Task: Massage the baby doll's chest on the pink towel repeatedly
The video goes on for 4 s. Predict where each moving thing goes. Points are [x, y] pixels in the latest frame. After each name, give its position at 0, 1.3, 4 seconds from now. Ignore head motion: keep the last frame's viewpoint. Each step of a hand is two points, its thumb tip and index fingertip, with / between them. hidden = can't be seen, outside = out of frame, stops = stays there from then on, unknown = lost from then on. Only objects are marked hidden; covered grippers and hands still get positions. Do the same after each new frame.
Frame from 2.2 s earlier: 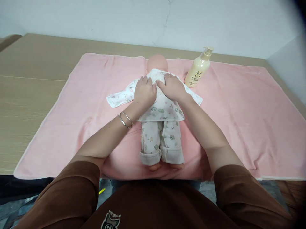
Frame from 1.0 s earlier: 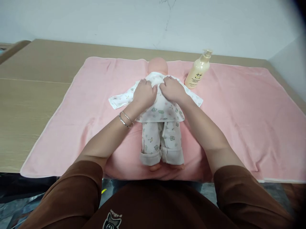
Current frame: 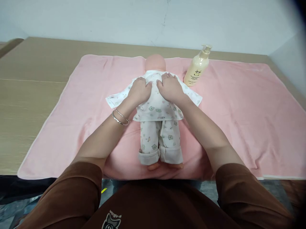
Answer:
baby doll in white patterned pajamas: [157, 111] [156, 111] [149, 117]
left hand: [150, 82]/[150, 85] [150, 79]/[145, 73] [195, 41]/[211, 49]
right hand: [158, 80]/[161, 78] [153, 81]/[152, 73] [196, 42]/[198, 39]

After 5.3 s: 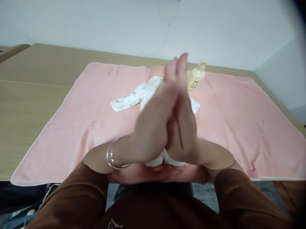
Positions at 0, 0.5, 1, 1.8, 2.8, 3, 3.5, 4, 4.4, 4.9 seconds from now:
baby doll in white patterned pajamas: [149, 102] [149, 102] [149, 102] [160, 115] stops
left hand: [166, 76]/[196, 73] [224, 146]/[209, 92] [106, 37]/[119, 29] [146, 78]/[153, 83] [150, 86]/[154, 84] [154, 87]/[157, 85] [158, 89]/[156, 87] stops
right hand: [164, 110]/[159, 66] [220, 74]/[202, 32] [157, 128]/[141, 68] [159, 92]/[156, 84] [153, 95]/[151, 85] [161, 88]/[159, 80] [162, 86]/[159, 88] [162, 87]/[163, 90] stops

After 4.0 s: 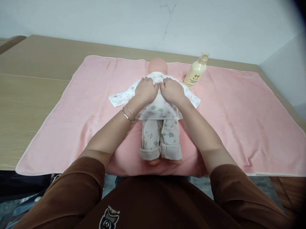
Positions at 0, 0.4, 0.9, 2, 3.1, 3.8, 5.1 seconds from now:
left hand: [158, 83]/[155, 84] [157, 80]/[155, 82] [156, 82]/[155, 83] [155, 84]/[152, 78] [159, 85]/[156, 78] [155, 82]/[156, 76] [160, 85]/[161, 78]
right hand: [161, 82]/[162, 85] [160, 85]/[162, 88] [161, 84]/[163, 86] [160, 85]/[158, 77] [163, 81]/[160, 82] stops

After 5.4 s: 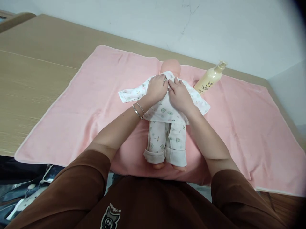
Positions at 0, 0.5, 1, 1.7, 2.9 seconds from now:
baby doll in white patterned pajamas: [166, 114] [166, 113] [167, 113] [173, 112] [173, 115]
left hand: [166, 80]/[168, 82] [156, 75]/[157, 76] [163, 71]/[166, 74] [177, 74]/[183, 71] [184, 56]/[200, 65]
right hand: [170, 88]/[166, 79] [163, 87]/[161, 79] [168, 84]/[167, 74] [186, 70]/[185, 57] [212, 70]/[214, 57]

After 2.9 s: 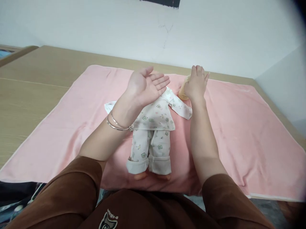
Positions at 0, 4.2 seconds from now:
left hand: [152, 69]/[171, 75] [130, 89]/[145, 79]
right hand: [189, 77]/[190, 65] [117, 152]/[101, 89]

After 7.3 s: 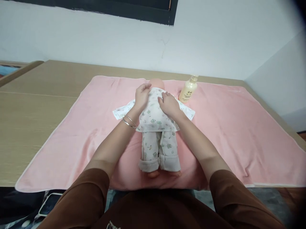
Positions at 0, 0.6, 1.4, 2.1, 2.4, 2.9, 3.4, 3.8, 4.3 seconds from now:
left hand: [149, 90]/[153, 85] [156, 97]/[155, 94] [153, 92]/[151, 92] [154, 96]/[151, 97] [156, 98]/[152, 97] [156, 99]/[151, 97] [154, 96]/[150, 97] [156, 98]/[152, 96] [157, 100]/[151, 96]

